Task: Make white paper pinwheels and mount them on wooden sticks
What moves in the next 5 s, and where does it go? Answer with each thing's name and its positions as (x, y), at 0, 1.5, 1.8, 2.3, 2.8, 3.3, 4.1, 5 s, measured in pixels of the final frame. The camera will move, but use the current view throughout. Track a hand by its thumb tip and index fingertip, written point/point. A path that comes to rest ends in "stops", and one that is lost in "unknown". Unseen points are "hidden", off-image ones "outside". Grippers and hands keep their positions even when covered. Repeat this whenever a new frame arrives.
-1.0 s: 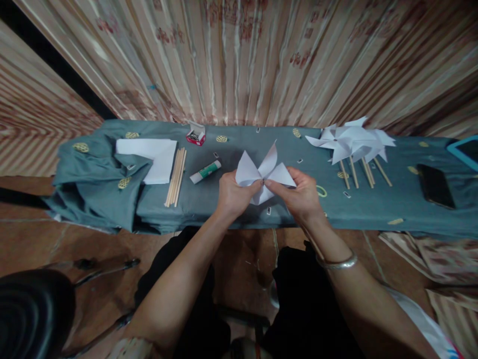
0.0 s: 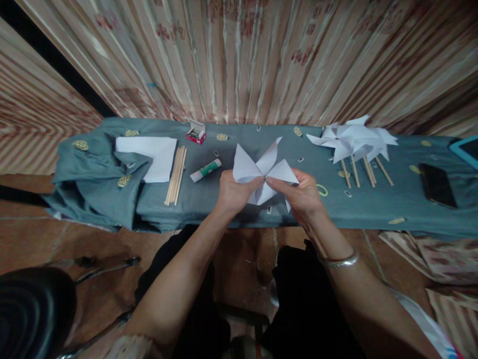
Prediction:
white paper pinwheel: (264, 175) (264, 174) (263, 176) (264, 180) (260, 182) (265, 177) (289, 174) (301, 189)
wooden stick: hidden hidden hidden hidden hidden hidden (184, 156) (266, 184)
left hand: (265, 178)/(256, 177) (267, 178)/(258, 172) (265, 180)/(257, 174) (267, 185)/(260, 181) (262, 187)/(255, 182) (249, 198)/(246, 173) (175, 178)/(179, 174) (250, 198)/(253, 195)
right hand: (265, 180)/(269, 173) (267, 177)/(270, 172) (278, 173)/(278, 178) (266, 187)/(269, 184) (260, 190)/(265, 186) (267, 183)/(273, 179) (291, 183)/(295, 182) (318, 199)/(308, 194)

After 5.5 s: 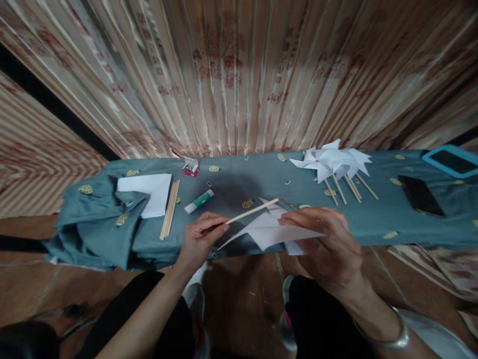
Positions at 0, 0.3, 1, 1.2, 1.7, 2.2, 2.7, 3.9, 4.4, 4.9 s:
white paper pinwheel: (273, 229) (267, 234) (272, 236) (273, 234) (271, 234) (270, 234) (270, 217) (267, 217) (260, 219) (256, 222)
wooden stick: (248, 213) (250, 221) (252, 223) (252, 223) (251, 222) (250, 224) hidden (246, 259) stops
left hand: (230, 226)/(231, 220) (226, 228)/(229, 223) (231, 231)/(234, 226) (232, 232)/(234, 227) (231, 232)/(234, 228) (231, 232)/(233, 228) (233, 231)/(233, 233) (255, 260)/(252, 253) (255, 266)/(251, 257) (254, 266)/(251, 261)
right hand: (290, 234)/(281, 226) (290, 238)/(276, 225) (293, 232)/(279, 222) (291, 230)/(281, 221) (287, 229)/(278, 220) (285, 228)/(278, 222) (281, 219)/(277, 221) (269, 218)/(273, 214) (262, 222)/(266, 218) (262, 221)/(262, 220)

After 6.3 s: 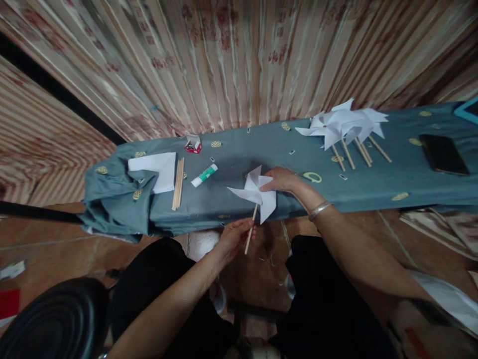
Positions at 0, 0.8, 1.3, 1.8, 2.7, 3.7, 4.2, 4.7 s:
white paper pinwheel: (258, 191) (258, 192) (259, 193) (259, 192) (262, 157) (263, 145) (272, 150) (265, 145)
wooden stick: (252, 224) (259, 225) (259, 225) (259, 225) (263, 193) (265, 189) (267, 191) (263, 184)
left hand: (258, 223)/(256, 224) (264, 221)/(264, 225) (266, 219)/(264, 225) (266, 220)/(264, 225) (268, 190)/(268, 192) (271, 182)/(269, 182) (273, 188)/(270, 187) (268, 183)/(266, 181)
right hand: (263, 191)/(263, 188) (262, 191)/(264, 189) (263, 192)/(263, 187) (262, 191)/(262, 188) (298, 158)/(300, 154) (266, 172)/(270, 174) (310, 148)/(307, 147) (292, 157)/(294, 160)

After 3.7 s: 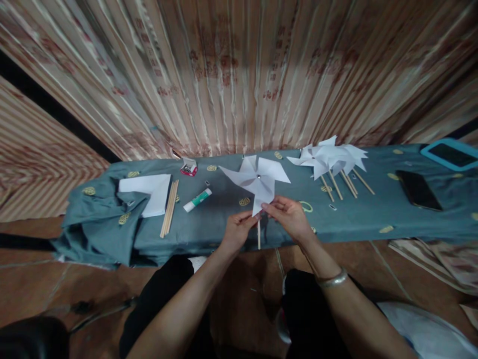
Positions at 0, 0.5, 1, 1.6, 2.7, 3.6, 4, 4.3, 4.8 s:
white paper pinwheel: (258, 178) (267, 182) (260, 178) (253, 175) (246, 168) (265, 177) (261, 175) stops
wooden stick: (259, 221) (261, 224) (257, 216) (256, 212) (252, 210) (261, 219) (257, 213) stops
left hand: (265, 215)/(264, 213) (267, 222)/(265, 219) (262, 216)/(260, 212) (260, 214)/(258, 211) (259, 215)/(256, 211) (269, 227)/(265, 222) (264, 223)/(260, 218) stops
right hand: (261, 206)/(264, 206) (302, 184)/(299, 181) (286, 192)/(287, 193) (267, 201)/(269, 206) (250, 229)/(252, 233) (287, 185)/(287, 184) (281, 192)/(282, 195) (277, 195)/(279, 200) (271, 202)/(271, 211)

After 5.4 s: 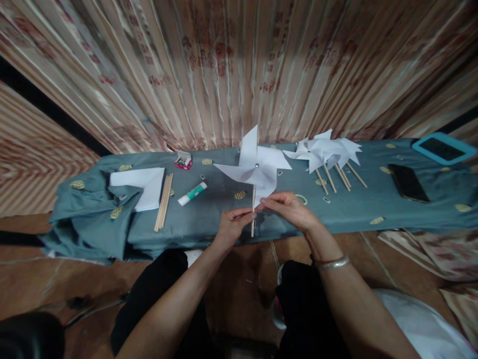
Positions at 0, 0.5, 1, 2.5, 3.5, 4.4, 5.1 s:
white paper pinwheel: (257, 167) (256, 167) (257, 167) (257, 170) (255, 168) (256, 169) (266, 176)
wooden stick: (254, 203) (253, 205) (253, 211) (254, 208) (254, 207) (255, 214) (258, 220)
left hand: (260, 214)/(256, 210) (260, 215)/(256, 210) (259, 215)/(257, 211) (261, 218)/(259, 214) (261, 216)/(258, 213) (262, 217)/(260, 214) (265, 225)/(263, 222)
right hand: (259, 201)/(257, 210) (255, 198)/(257, 215) (251, 204)/(255, 220) (278, 188)/(282, 190) (264, 197)/(271, 203) (255, 205)/(262, 212) (293, 173)/(293, 171)

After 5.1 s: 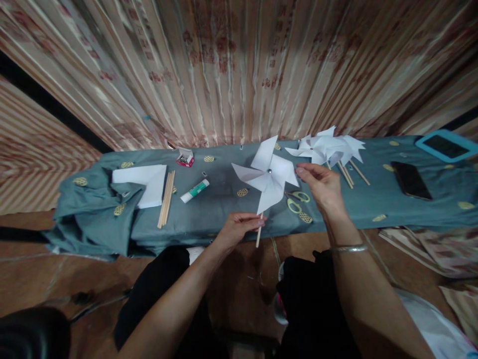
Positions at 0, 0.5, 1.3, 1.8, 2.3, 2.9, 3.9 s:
white paper pinwheel: (270, 173) (269, 172) (258, 166) (256, 165) (255, 165) (257, 166) (273, 177)
wooden stick: (261, 216) (261, 217) (256, 204) (255, 203) (256, 203) (256, 207) (264, 220)
left hand: (268, 222)/(266, 219) (269, 221)/(266, 219) (263, 214)/(260, 211) (262, 213)/(259, 209) (262, 212)/(260, 209) (264, 213)/(260, 210) (272, 226)/(268, 222)
right hand: (296, 170)/(296, 167) (292, 171)/(294, 171) (278, 183)/(281, 183) (271, 188)/(274, 190) (268, 192)/(270, 195) (261, 195)/(263, 199) (295, 171)/(294, 169)

